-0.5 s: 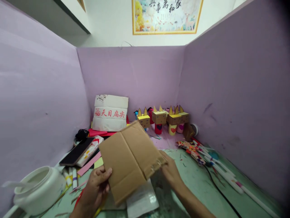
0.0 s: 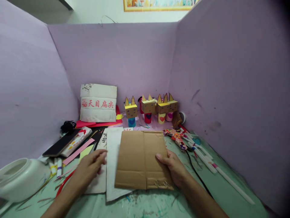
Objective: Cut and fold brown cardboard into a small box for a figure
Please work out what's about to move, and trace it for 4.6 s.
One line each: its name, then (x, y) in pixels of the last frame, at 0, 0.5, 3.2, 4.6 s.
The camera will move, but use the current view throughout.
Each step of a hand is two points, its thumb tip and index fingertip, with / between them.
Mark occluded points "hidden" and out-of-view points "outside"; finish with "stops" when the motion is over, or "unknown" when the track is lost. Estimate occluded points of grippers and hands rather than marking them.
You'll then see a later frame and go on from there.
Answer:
brown cardboard sheet with white back: (143, 160) (145, 155) (154, 140) (166, 143)
scissors with red and yellow handles: (66, 182) hidden (119, 177) (99, 164)
right hand: (156, 155)/(152, 150) (158, 154)/(156, 148) (165, 148)/(164, 138) (152, 157)/(149, 156)

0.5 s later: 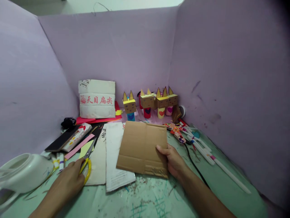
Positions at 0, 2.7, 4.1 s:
brown cardboard sheet with white back: (143, 149) (152, 134) (163, 136)
scissors with red and yellow handles: hidden (114, 169) (98, 158)
right hand: (155, 147)/(154, 142) (162, 141)/(161, 131) (150, 150)/(147, 150)

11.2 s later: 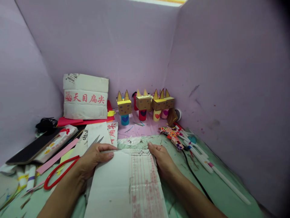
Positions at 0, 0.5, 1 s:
brown cardboard sheet with white back: (127, 185) (136, 184) (132, 195)
right hand: (147, 142)/(149, 155) (151, 153)/(145, 137) (134, 173)/(136, 174)

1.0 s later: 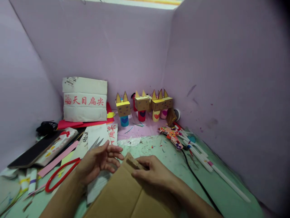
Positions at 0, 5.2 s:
brown cardboard sheet with white back: (131, 195) (140, 208)
scissors with red and yellow handles: (72, 167) (93, 196)
left hand: (114, 142)/(123, 151) (64, 217)/(93, 185)
right hand: (134, 173)/(136, 175) (139, 183)/(135, 180)

